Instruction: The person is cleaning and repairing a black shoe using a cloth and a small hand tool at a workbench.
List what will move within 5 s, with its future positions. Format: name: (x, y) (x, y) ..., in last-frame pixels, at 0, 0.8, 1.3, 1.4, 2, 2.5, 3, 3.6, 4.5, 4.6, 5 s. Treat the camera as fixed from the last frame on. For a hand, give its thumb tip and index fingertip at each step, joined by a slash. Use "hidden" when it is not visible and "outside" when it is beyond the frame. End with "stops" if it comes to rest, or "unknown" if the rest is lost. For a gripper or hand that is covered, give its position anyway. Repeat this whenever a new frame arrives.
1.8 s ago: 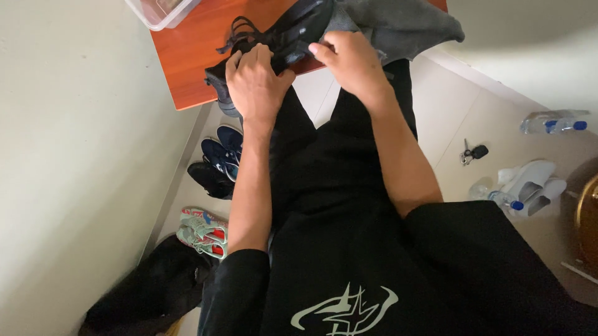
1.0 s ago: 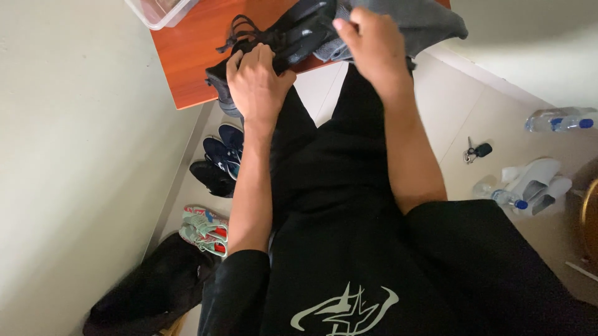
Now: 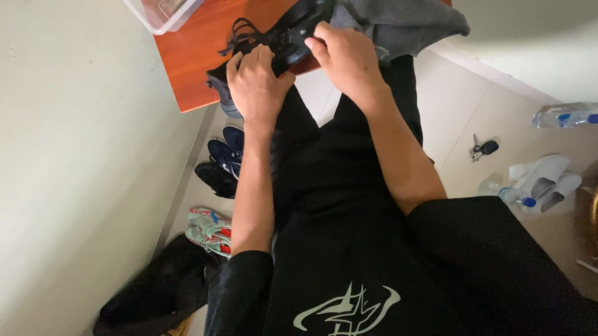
black lace-up shoe: (278, 46) (276, 47) (276, 47) (275, 47) (276, 46) (274, 48) (272, 46) (274, 45) (269, 43) (267, 40) (258, 35)
small black brush: (301, 37) (317, 46) (301, 51) (306, 48) (315, 44) (316, 38) (329, 26) (344, 14) (350, 4) (351, 6) outside
left hand: (275, 73)/(269, 70) (273, 73)/(266, 68) (273, 73)/(265, 70) (272, 72)/(265, 68) (272, 73)/(266, 73) (273, 72)/(265, 69) (272, 71)/(264, 71) (272, 71)/(265, 70) (269, 70)/(260, 64) (267, 68)/(257, 60) (267, 61)/(252, 39)
right hand: (311, 39)/(322, 46) (326, 43)/(349, 63) (311, 42)/(330, 61) (316, 45)/(334, 67) (325, 43)/(344, 67) (326, 39)/(345, 55) (335, 30)/(349, 54) (351, 21)/(364, 44) (357, 5)/(355, 15) (346, 9)/(343, 11) outside

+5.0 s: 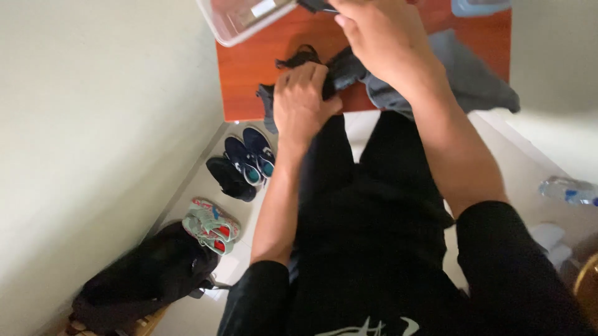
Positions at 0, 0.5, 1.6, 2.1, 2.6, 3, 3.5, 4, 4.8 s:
black lace-up shoe: (329, 75) (323, 67) (335, 66) (336, 68) (336, 70) (340, 69) (338, 69) (333, 65) (336, 63)
small black brush: (320, 7) outside outside stops
grey cloth: (448, 77) (448, 77) (449, 71) (447, 65) (453, 65) (449, 57) (438, 62) (422, 73) (444, 43)
left hand: (330, 99)/(323, 77) (326, 83)/(318, 64) (338, 93)/(332, 61) (332, 93)/(329, 68) (335, 98)/(332, 72) (338, 97)/(335, 74) (337, 96)/(333, 72) (332, 95)/(329, 70) (338, 93)/(333, 71)
right hand: (343, 12)/outside outside (412, 81)/(419, 66) (385, 81)/(383, 81) (407, 33)/(421, 32) (390, 49)/(394, 41) (366, 73)/(365, 59) (336, 97)/(327, 87) (386, 35)/(383, 29)

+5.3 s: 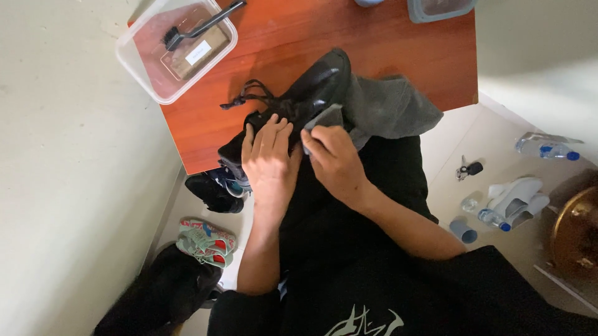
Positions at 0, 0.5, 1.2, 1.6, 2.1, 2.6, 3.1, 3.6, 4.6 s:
black lace-up shoe: (290, 110) (292, 110) (293, 113) (291, 113) (291, 114) (283, 111) (282, 106) (279, 103) (285, 107)
small black brush: (203, 26) (203, 26) (203, 26) (203, 26) (203, 26) (203, 26) (191, 40) (205, 17) (182, 17)
grey cloth: (383, 108) (378, 111) (371, 123) stops
left hand: (300, 141)/(291, 125) (296, 138)/(290, 129) (298, 143)/(292, 132) (296, 140)/(291, 130) (292, 142)/(284, 137) (291, 136)/(277, 113) (303, 118)/(287, 87) (300, 114)/(288, 87) (307, 117)/(289, 92)
right hand: (311, 141)/(300, 132) (383, 82)/(390, 63) (346, 98)/(352, 72) (346, 98)/(350, 72) (348, 97)/(340, 76) (336, 78)/(333, 46) (211, 41)/(202, 21) (232, 7)/(219, 3) (192, 11)/(223, 16)

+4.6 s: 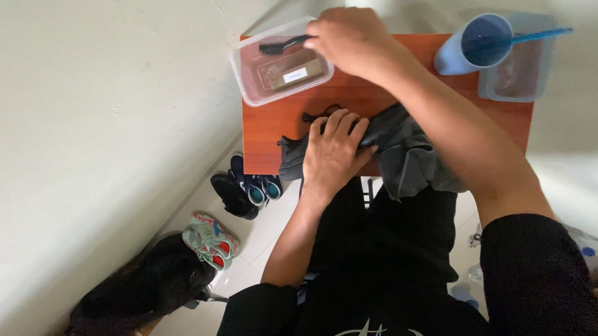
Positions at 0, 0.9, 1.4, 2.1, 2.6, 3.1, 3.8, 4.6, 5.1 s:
black lace-up shoe: (355, 133) (382, 160) (376, 197) (356, 221) (363, 208) (382, 213) (401, 225) (418, 228) (420, 224)
small black brush: (297, 41) (472, 127) (446, 178) (478, 198) (469, 206) (446, 241) (474, 236) (508, 238) (513, 249)
left hand: (371, 147)/(363, 122) (398, 183)/(394, 166) (415, 231)/(433, 197) (421, 228)/(362, 191) (411, 197)/(353, 198) (412, 203)/(373, 209) (443, 217)/(388, 218) (457, 231)/(420, 219) (461, 230)/(430, 216)
right hand: (306, 38)/(328, 48) (469, 148)/(445, 136) (462, 185)/(423, 186) (499, 204)/(453, 204) (477, 208)/(463, 199) (422, 238)/(441, 238) (439, 227)/(459, 226) (472, 224)/(491, 232) (472, 230)/(496, 249)

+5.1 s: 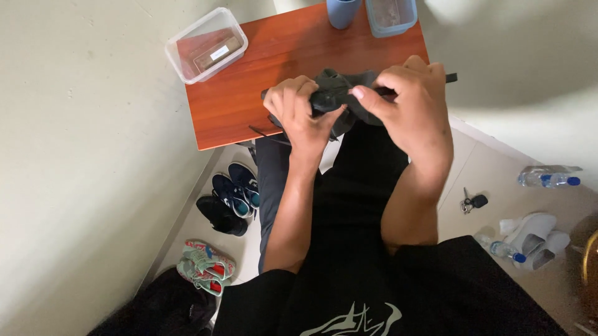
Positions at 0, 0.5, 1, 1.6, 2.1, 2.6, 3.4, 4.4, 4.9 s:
black lace-up shoe: (313, 99) (303, 94) (306, 94) (307, 94) (309, 94) (314, 96) (315, 97) (304, 96) (292, 98)
small black brush: (385, 90) (389, 85) (361, 93) (351, 99) (359, 95) (378, 95) (381, 91) (358, 84) (357, 78)
left hand: (348, 94)/(316, 87) (337, 83)/(297, 84) (335, 85)/(299, 86) (337, 87)/(300, 88) (340, 88)/(304, 90) (356, 98)/(326, 90) (349, 106)/(319, 90) (333, 102)/(294, 93) (315, 94)/(280, 98)
right hand: (353, 88)/(382, 104) (352, 84)/(380, 89) (327, 96)/(357, 98) (313, 106)/(342, 105) (327, 96)/(354, 102) (343, 95)/(369, 100) (354, 93)/(376, 100) (331, 89)/(354, 94) (337, 82)/(350, 86)

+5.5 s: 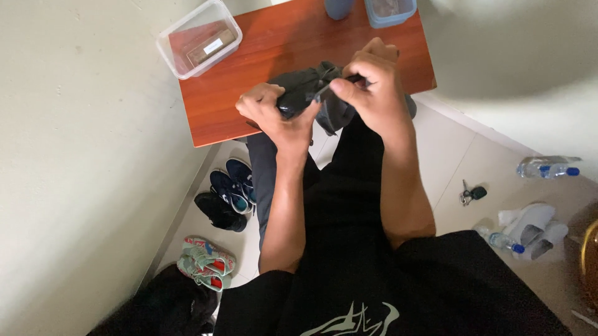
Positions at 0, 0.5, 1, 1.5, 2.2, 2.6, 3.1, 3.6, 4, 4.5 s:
small black brush: (351, 78) (354, 91) (351, 92) (369, 81) (370, 87) (367, 86) (368, 85) (358, 94) (361, 92) (362, 90)
left hand: (324, 91)/(281, 92) (332, 82)/(292, 86) (322, 85)/(288, 87) (329, 86)/(290, 88) (338, 95)/(297, 95) (335, 92)/(291, 95) (338, 94)/(293, 96) (339, 96)/(293, 96) (346, 99)/(301, 96) (335, 92)/(292, 96)
right hand: (328, 83)/(347, 87) (319, 93)/(351, 97) (313, 93)/(346, 96) (336, 80)/(365, 87) (335, 88)/(365, 92) (336, 86)/(365, 94) (340, 85)/(369, 93) (328, 90)/(356, 101) (336, 87)/(361, 99) (333, 90)/(356, 97)

